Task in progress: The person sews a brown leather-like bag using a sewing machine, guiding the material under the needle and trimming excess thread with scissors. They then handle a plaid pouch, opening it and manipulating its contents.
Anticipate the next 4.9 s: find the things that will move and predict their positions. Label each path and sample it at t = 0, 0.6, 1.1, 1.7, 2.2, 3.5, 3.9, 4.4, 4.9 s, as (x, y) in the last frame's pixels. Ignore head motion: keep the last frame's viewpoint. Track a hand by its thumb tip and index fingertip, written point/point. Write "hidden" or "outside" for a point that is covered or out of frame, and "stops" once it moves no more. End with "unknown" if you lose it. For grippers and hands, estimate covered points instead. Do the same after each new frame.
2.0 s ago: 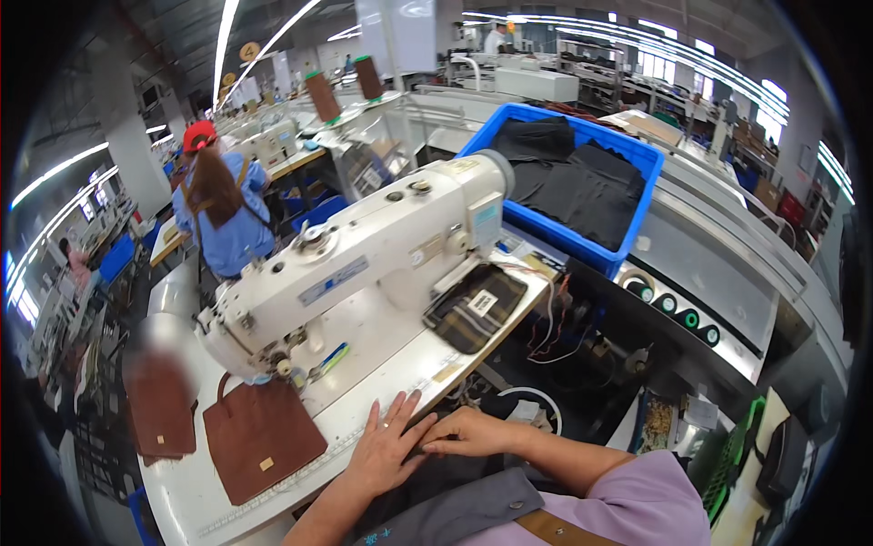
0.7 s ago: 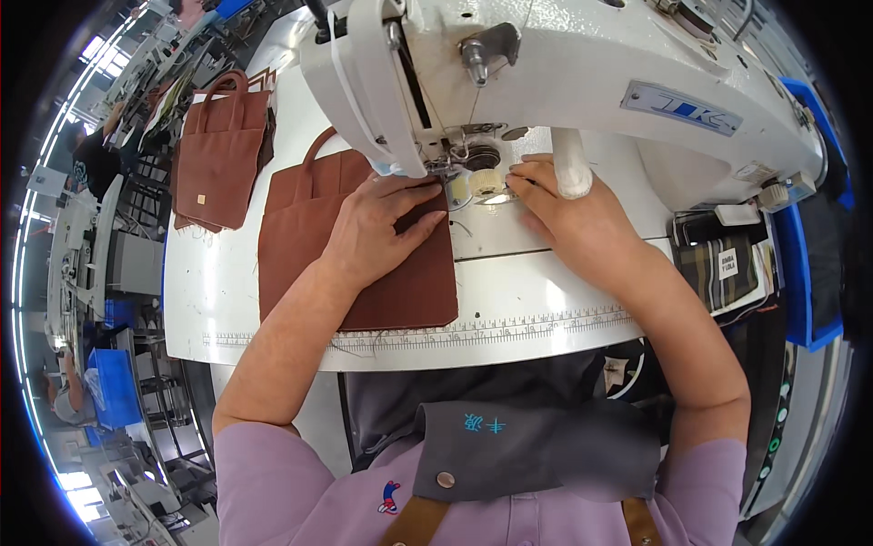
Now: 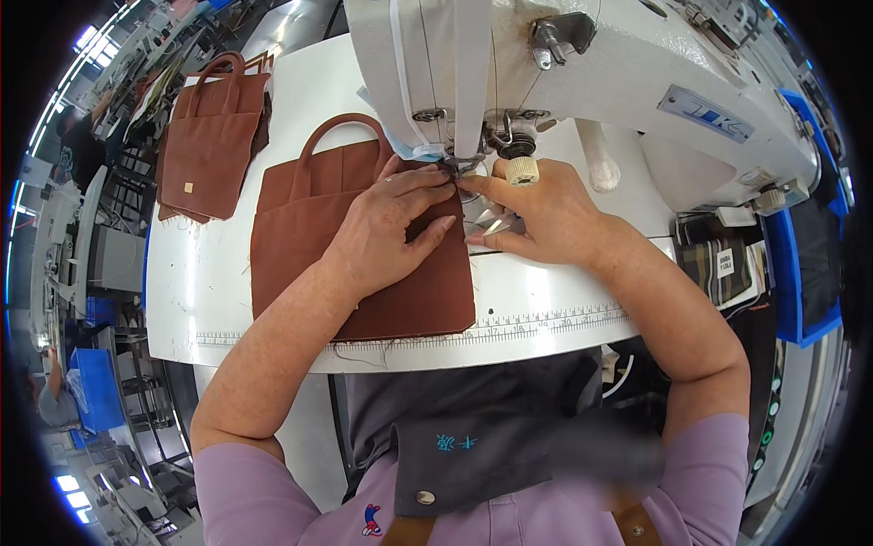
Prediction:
thread snips with blue-green handle: (496, 224) (498, 225) (496, 225) (493, 220) (502, 222) (528, 198) hidden hidden hidden
left hand: (444, 221)/(451, 189) (444, 224)/(451, 192) (446, 228)/(439, 199) (438, 200)/(420, 200) (439, 187)/(425, 180) (439, 177)/(428, 167) (449, 175)/(443, 152) (447, 179)/(442, 177) (436, 173)/(428, 136)
right hand: (484, 230)/(474, 185) (493, 230)/(470, 191) (492, 218)/(467, 188) (490, 213)/(479, 191) (496, 217)/(476, 196) (507, 187)/(493, 168) (536, 146)/(524, 144) (538, 144)/(525, 153) (505, 175)/(506, 173)

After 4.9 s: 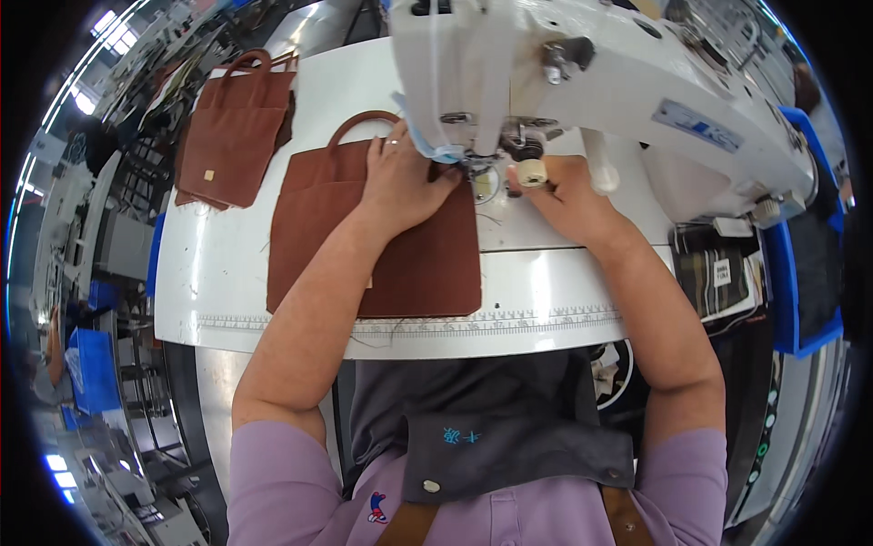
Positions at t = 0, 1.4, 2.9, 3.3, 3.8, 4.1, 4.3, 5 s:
brown leather-like bag: (374, 229) (379, 229) (390, 215) (386, 222) (386, 226) (379, 224) (377, 224) (374, 196)
thread snips with blue-green handle: hidden (523, 187) (488, 201) (494, 201) (496, 201) (516, 231) (509, 241) (504, 218)
left hand: (450, 177)/(444, 143) (437, 304)/(470, 257) (421, 232)/(436, 213) (417, 283)/(466, 218) (424, 282)/(470, 220) (432, 301)/(473, 226) (431, 306)/(475, 230) (429, 266)/(472, 200)
right hand: (515, 182)/(516, 180) (508, 196)/(521, 175) (494, 213)/(504, 199) (510, 216)/(504, 211) (503, 214)/(500, 197) (504, 226)/(493, 204) (506, 235)/(486, 216) (501, 221)/(486, 193)

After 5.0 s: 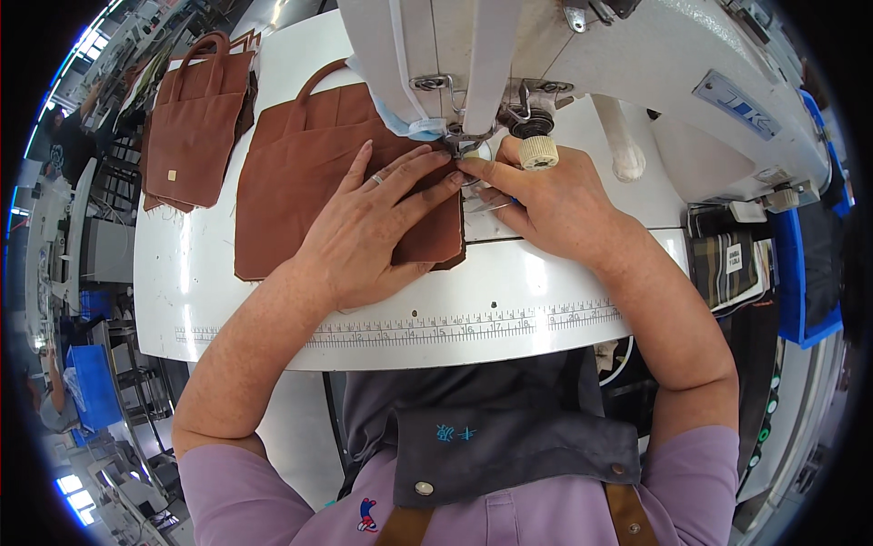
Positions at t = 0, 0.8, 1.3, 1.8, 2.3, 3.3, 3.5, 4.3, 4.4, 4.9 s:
brown leather-like bag: (345, 182) (346, 180) (358, 176) (327, 184) (318, 183) (320, 177) (324, 176) (318, 177) (314, 178) (321, 176)
thread snips with blue-green handle: (496, 198) (508, 259) (510, 270) (455, 242) (427, 239) (434, 244) (435, 246) (432, 246) (429, 246) (437, 248)
left hand: (413, 256)/(459, 179) (432, 249)/(447, 226) (441, 262)/(445, 246) (400, 238)/(406, 230) (404, 235)/(409, 217) (414, 227)/(410, 219) (411, 227)/(410, 221) (413, 222)/(407, 222) (409, 221)/(403, 222) (417, 227)/(411, 224)
right hand: (493, 201)/(475, 170) (498, 248)/(485, 238) (499, 264)/(481, 249) (455, 248)/(459, 228) (440, 226)/(451, 220) stops

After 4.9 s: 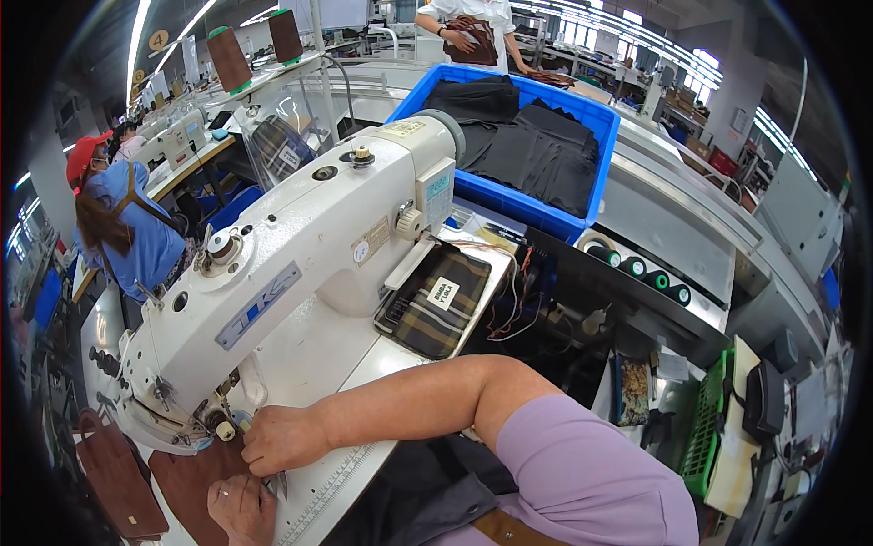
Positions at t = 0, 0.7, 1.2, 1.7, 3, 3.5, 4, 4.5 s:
brown leather-like bag: (196, 485) (195, 485) (195, 486) (196, 485) (208, 478) (192, 463) (182, 457) (175, 478)
thread snips with blue-green handle: (278, 480) (279, 480) (279, 480) (282, 481) (310, 461) (286, 441) (284, 434) (266, 443)
left hand: (260, 478)/(255, 479) (255, 483)/(250, 470) (251, 489)/(251, 468) (250, 490)/(254, 470) (270, 491)/(281, 471) (247, 466)/(257, 444) (227, 450)/(239, 427) (218, 460)/(231, 436)
right hand: (272, 471)/(273, 464) (271, 471)/(272, 464) (270, 471)/(272, 464) (274, 472)/(275, 466) (296, 465)/(289, 460) (275, 442)/(264, 439) (274, 439)/(257, 430) (263, 442)/(261, 435)

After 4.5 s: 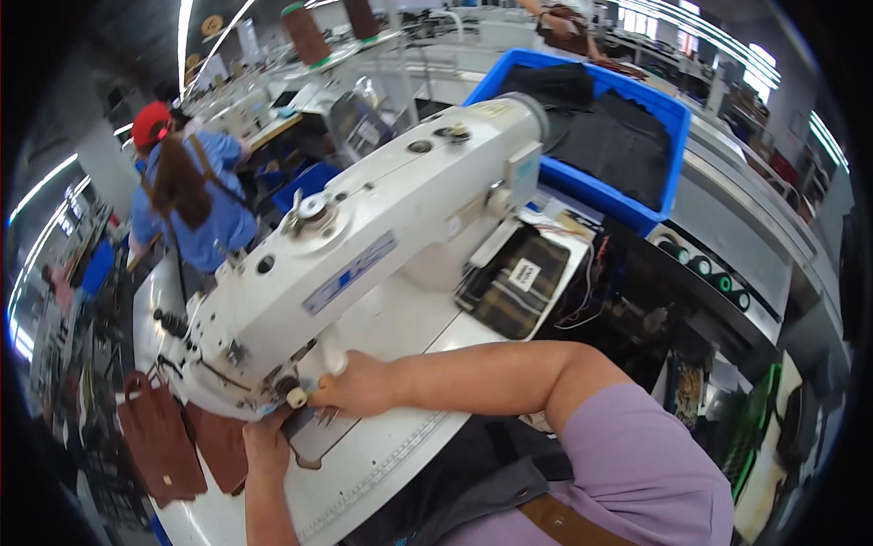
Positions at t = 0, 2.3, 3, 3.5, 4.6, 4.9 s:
brown leather-like bag: (225, 441) (218, 441) (277, 479) (275, 475) (309, 482) (305, 493)
thread snips with blue-green handle: (327, 412) (324, 413) (349, 398) (353, 402) (356, 399) (458, 501)
left hand: (273, 426)/(292, 403) (258, 438)/(269, 409) (332, 445)/(301, 404) (327, 442)/(310, 404) (333, 406)/(296, 387) (358, 456)/(317, 421)
right hand: (325, 411)/(323, 403) (323, 411)/(321, 400) (342, 401)/(319, 398) (342, 405)/(323, 395) (359, 400)/(347, 399) (421, 508)/(414, 500)

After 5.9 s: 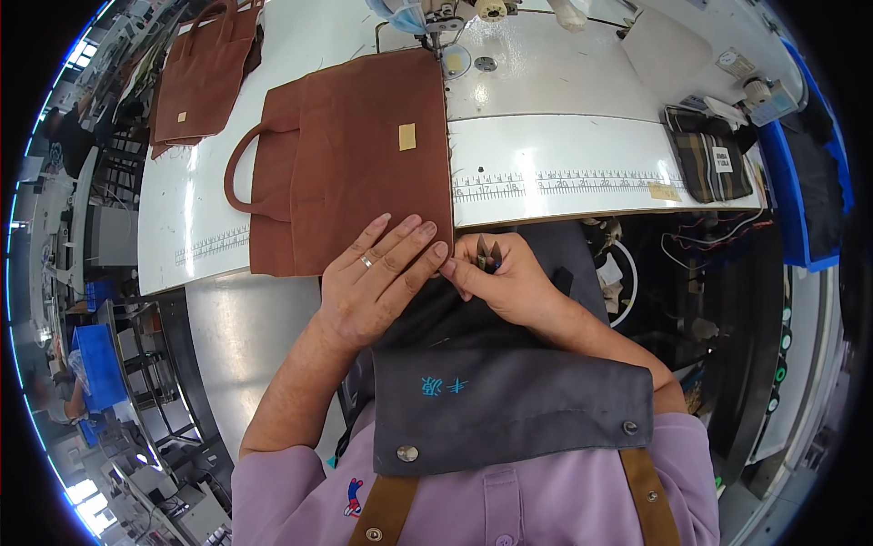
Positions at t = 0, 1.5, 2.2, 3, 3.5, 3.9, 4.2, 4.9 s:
brown leather-like bag: (355, 164) (359, 158) (357, 99) (344, 56) (342, 45) (336, 48) (311, 90) (303, 95)
thread snips with blue-green handle: (488, 258) (500, 297) (482, 182) (490, 122) (483, 102) (480, 103) (464, 109) (447, 105)
left hand: (425, 270)/(436, 243) (442, 198)/(461, 150) (427, 113)/(439, 79) (422, 106)/(429, 91) (418, 93)/(431, 77) (414, 89)/(425, 72) (412, 105)/(419, 79) (400, 99)/(413, 70)
right hand: (440, 266)/(451, 282) (484, 256)/(477, 244) (472, 164)/(477, 154) (470, 110)/(457, 94) (467, 95)/(454, 74) (462, 94)/(454, 76) (459, 97)/(448, 82) (451, 99)/(452, 88)

